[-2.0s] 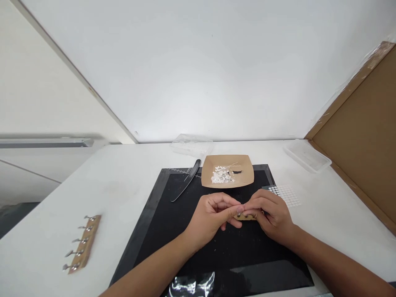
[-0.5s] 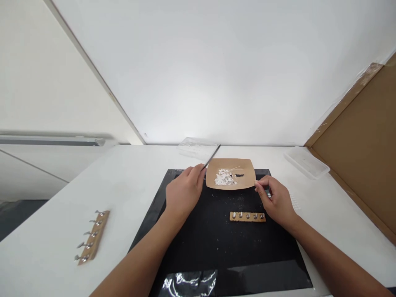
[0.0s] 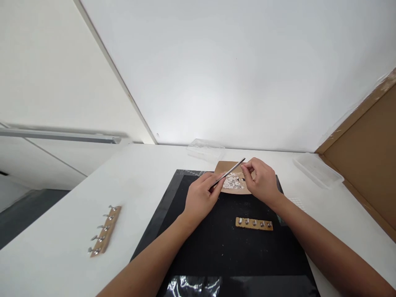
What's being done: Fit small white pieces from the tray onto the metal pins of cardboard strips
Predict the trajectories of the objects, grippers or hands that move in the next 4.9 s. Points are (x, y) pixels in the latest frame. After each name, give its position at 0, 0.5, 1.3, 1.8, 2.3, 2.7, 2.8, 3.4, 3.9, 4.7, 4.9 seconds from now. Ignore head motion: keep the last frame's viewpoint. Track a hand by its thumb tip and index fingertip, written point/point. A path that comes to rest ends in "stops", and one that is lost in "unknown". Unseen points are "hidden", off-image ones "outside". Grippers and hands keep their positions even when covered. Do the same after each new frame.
black curved nail file: (226, 173) (227, 173) (233, 180) (239, 179) (240, 183) (244, 186) (240, 181) (232, 172) (228, 168) (233, 175) (232, 175)
brown paper tray of white pieces: (233, 177) (233, 177) (233, 177) (237, 177) (238, 181) (240, 185) stops
small clear nail tip: (242, 165) (240, 164) (246, 161) (266, 149) (277, 147) (290, 141) (290, 141) (260, 158) (244, 165) (241, 169) (241, 168)
left hand: (222, 179)/(226, 176) (223, 180)/(226, 177) (226, 187)/(227, 184) (231, 197)/(235, 188) (230, 197)/(226, 199) (237, 202)/(239, 193) (237, 198)/(241, 189) (227, 186)/(230, 167) (224, 183)/(221, 169) (228, 187)/(234, 176) (227, 187)/(232, 177)
right hand: (244, 165)/(245, 172) (242, 165)/(242, 171) (248, 161)/(250, 165) (266, 149)/(270, 155) (277, 149)/(282, 155) (290, 144)/(295, 150) (291, 145)/(295, 150) (262, 160)/(265, 164) (247, 167)/(248, 171) stops

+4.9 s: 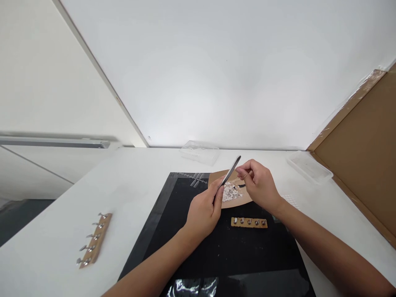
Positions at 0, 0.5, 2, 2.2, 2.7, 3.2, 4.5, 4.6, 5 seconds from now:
small clear nail tip: (236, 169) (235, 171) (229, 174) (227, 181) (230, 173) (228, 181) (235, 172) (234, 173) (232, 175)
left hand: (222, 189)/(227, 178) (224, 190)/(227, 182) (221, 191)/(224, 186) (222, 192)/(224, 186) (222, 192)/(223, 187) (222, 192)/(224, 188) (223, 188)/(221, 180) (222, 187)/(220, 183) (222, 188)/(225, 186)
right hand: (239, 168)/(240, 173) (238, 170)/(239, 177) (232, 175)/(234, 182) (230, 178)/(232, 186) (234, 174)/(235, 181) (230, 178)/(233, 186) (237, 172)/(241, 178) (238, 172)/(240, 179) (236, 175)/(237, 182)

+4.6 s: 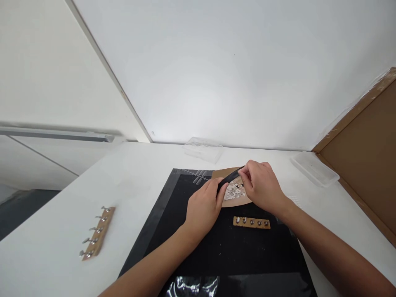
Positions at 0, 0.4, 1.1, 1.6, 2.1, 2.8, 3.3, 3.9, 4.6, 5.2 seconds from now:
black curved nail file: (228, 179) (228, 179) (230, 179) (229, 176) (229, 177) (228, 177) (216, 168) (197, 174) (206, 182) (206, 182)
small clear nail tip: (238, 172) (236, 174) (236, 170) (228, 177) (233, 174) (229, 179) (242, 164) (241, 166) (228, 182) (229, 183)
left hand: (225, 185)/(223, 181) (226, 186)/(228, 184) (225, 186)/(227, 185) (224, 185)/(226, 183) (224, 185)/(226, 184) (224, 185)/(226, 184) (212, 176)/(210, 174) (198, 172)/(194, 176) (225, 185)/(232, 181) (227, 184)/(232, 180)
right hand: (242, 171)/(244, 178) (240, 174)/(241, 181) (238, 173)/(240, 180) (232, 175)/(235, 182) (234, 174)/(237, 182) (233, 176)/(236, 183) (244, 164)/(248, 171) (244, 167)/(248, 173) (232, 180)/(237, 187) (232, 181)/(238, 190)

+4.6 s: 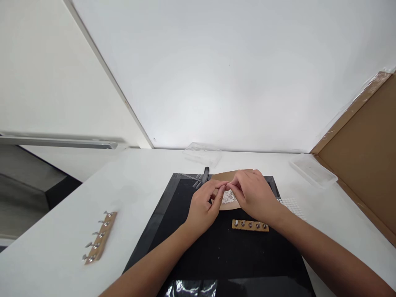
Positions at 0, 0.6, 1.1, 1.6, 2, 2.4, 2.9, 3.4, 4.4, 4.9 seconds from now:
small clear nail tip: (226, 185) (227, 186) (229, 189) (233, 191) (240, 201) (244, 221) (243, 221) (244, 221) (244, 221) hidden
left hand: (223, 188)/(230, 184) (225, 187)/(230, 183) (229, 190)/(232, 189) (233, 192)/(231, 190) (240, 203)/(234, 203) (242, 223)/(245, 223) (237, 228)/(234, 223) (238, 229)/(231, 226) (240, 230)/(240, 226) (243, 233)/(242, 230)
right hand: (229, 183)/(234, 190) (229, 184)/(236, 192) (226, 189)/(236, 193) (228, 194)/(236, 190) (240, 205)/(242, 200) (248, 226)/(250, 213) (242, 230)/(246, 218) (241, 226)/(246, 216) (240, 227)/(245, 217) (240, 225)/(246, 221)

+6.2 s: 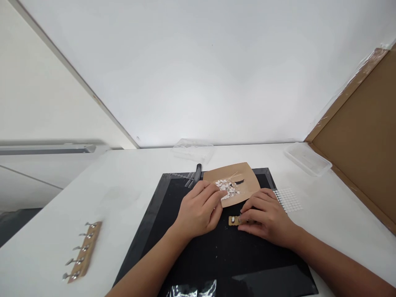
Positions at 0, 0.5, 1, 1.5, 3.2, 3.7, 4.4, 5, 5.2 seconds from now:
black curved nail file: (196, 179) (196, 179) (196, 179) (196, 179) (196, 179) (196, 179) (196, 179) (193, 187) (193, 187)
left hand: (218, 199)/(228, 195) (222, 201)/(230, 198) (217, 196)/(222, 191) (178, 176)/(177, 173) unknown
right hand: (239, 225)/(243, 221) (240, 225)/(243, 226) (242, 220)/(245, 228) (241, 223)/(245, 227) (261, 194)/(260, 197) (258, 198)/(257, 201) stops

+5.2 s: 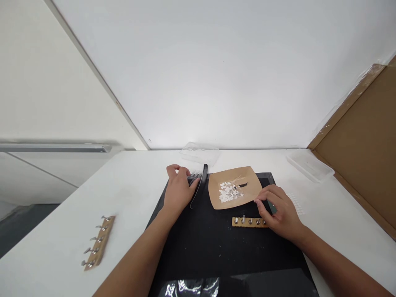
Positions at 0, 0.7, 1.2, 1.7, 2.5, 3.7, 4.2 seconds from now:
black curved nail file: (201, 186) (201, 175) (206, 179) stops
clear plastic sprue of nail tips: (195, 177) (198, 166) (199, 163) (240, 196) (246, 205) stops
left hand: (197, 179)/(190, 175) (192, 169)/(186, 171) (188, 165)/(184, 165) (233, 198)/(233, 197) (241, 211)/(245, 204) (242, 218)/(246, 214) (241, 218)/(244, 217)
right hand: (259, 201)/(259, 204) (259, 201)/(260, 206) (261, 198)/(261, 203) (251, 210)/(254, 192) (255, 206)/(252, 208) (255, 211)/(253, 209) (253, 210)/(253, 208)

